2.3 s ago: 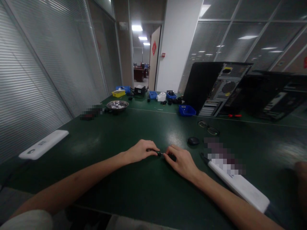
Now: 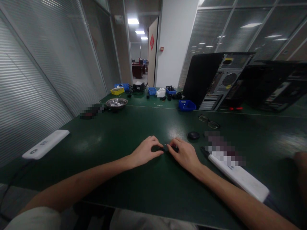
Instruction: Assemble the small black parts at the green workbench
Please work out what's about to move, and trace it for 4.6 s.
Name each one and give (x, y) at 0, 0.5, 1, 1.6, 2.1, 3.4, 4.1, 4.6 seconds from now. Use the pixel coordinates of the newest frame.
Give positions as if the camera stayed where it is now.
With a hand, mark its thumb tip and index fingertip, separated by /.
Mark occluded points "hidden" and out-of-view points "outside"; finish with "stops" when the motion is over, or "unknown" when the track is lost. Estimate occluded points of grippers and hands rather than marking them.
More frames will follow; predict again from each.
small black plastic part: (162, 149) (160, 147) (160, 148) (111, 120) (105, 118) (105, 118) (139, 123) (160, 146)
left hand: (163, 152)/(164, 147) (161, 149)/(164, 147) (163, 149)/(164, 147) (113, 121)/(114, 119) (104, 118)/(105, 117) (105, 119)/(106, 118) (137, 125)/(140, 124) (159, 150)/(163, 144)

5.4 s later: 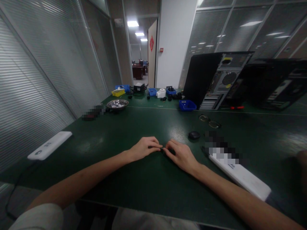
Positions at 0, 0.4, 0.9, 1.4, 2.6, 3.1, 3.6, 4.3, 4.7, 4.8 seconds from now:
small black plastic part: (161, 149) (160, 149) (159, 148) (153, 137) (108, 119) (108, 120) (109, 120) (159, 148) stops
small black tool with metal tip: (170, 150) (172, 148) (175, 148) (175, 146) (176, 147) (175, 146) (175, 147) (174, 148) stops
left hand: (160, 150)/(165, 148) (159, 151)/(167, 145) (158, 151)/(165, 145) (150, 138)/(155, 135) (108, 120)/(109, 119) (109, 120)/(108, 120) (110, 120)/(109, 120) (158, 149)/(158, 149) (159, 151)/(162, 149) (159, 151)/(162, 147)
right hand: (165, 150)/(167, 151) (168, 148)/(169, 149) (172, 147)/(174, 149) (172, 145)/(175, 147) (173, 146)/(175, 147) (172, 146)/(175, 147) (172, 146)/(175, 148) (170, 148)/(172, 149) (168, 149)/(170, 151) (168, 149)/(170, 151)

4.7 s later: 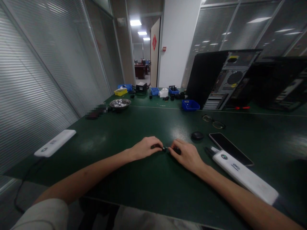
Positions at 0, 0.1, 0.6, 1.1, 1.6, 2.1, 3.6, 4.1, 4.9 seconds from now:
left hand: (162, 151)/(164, 149) (161, 151)/(165, 147) (161, 150)/(165, 148) (161, 150)/(165, 148) (161, 150)/(166, 149) (161, 151)/(166, 149) (161, 153)/(167, 150) (161, 150)/(170, 143) (164, 151)/(169, 148)

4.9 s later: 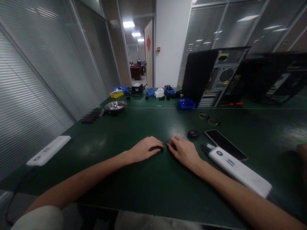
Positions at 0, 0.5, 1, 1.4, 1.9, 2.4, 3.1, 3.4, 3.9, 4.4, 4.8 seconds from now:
small black plastic part: (161, 149) (161, 145) (123, 118) (117, 116) (116, 116) (115, 117) (120, 118) (161, 149) stops
left hand: (160, 151)/(166, 148) (162, 148)/(165, 145) (125, 119)/(126, 117) (117, 116)/(118, 115) (116, 116)/(118, 116) (115, 117)/(116, 116) (122, 119)/(122, 119) (157, 148)/(156, 148) (160, 153)/(162, 148) (161, 152)/(164, 149) (161, 152)/(165, 150)
right hand: (170, 145)/(172, 146) (170, 145)/(172, 146) (170, 145)/(172, 147) (170, 146)/(172, 147) (170, 146)/(172, 147) (170, 146)/(172, 147) (169, 146)/(170, 148) (168, 147)/(170, 148) (168, 149)/(170, 151) (167, 150)/(169, 152) (166, 150)/(168, 152)

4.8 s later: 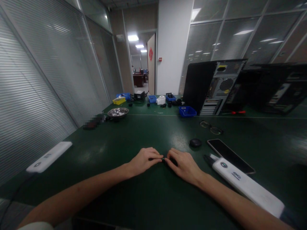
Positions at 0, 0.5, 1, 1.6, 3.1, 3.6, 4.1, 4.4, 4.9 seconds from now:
small black plastic part: (164, 160) (164, 159) (164, 159) (163, 159) (136, 161) (74, 166) (74, 161) (70, 165) (69, 165)
left hand: (161, 162)/(166, 159) (161, 162)/(167, 160) (161, 162)/(167, 160) (161, 161)/(169, 154) (131, 164)/(136, 160) (76, 166)/(77, 163) (71, 163)/(71, 161) (67, 165)/(65, 166) (66, 165)/(63, 168)
right hand: (167, 160)/(169, 161) (167, 160)/(169, 161) (167, 159)/(169, 162) (168, 156)/(169, 157) (172, 156)/(174, 157) stops

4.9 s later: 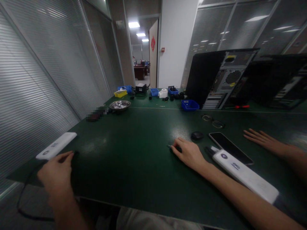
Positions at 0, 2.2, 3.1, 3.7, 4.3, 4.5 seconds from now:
small black plastic part: (76, 153) (95, 151) (121, 152) stops
left hand: (73, 153)/(70, 156) (91, 151)/(92, 151) (118, 140)/(119, 138) (122, 137)/(126, 136) (118, 144)/(120, 144) (119, 146)/(119, 145)

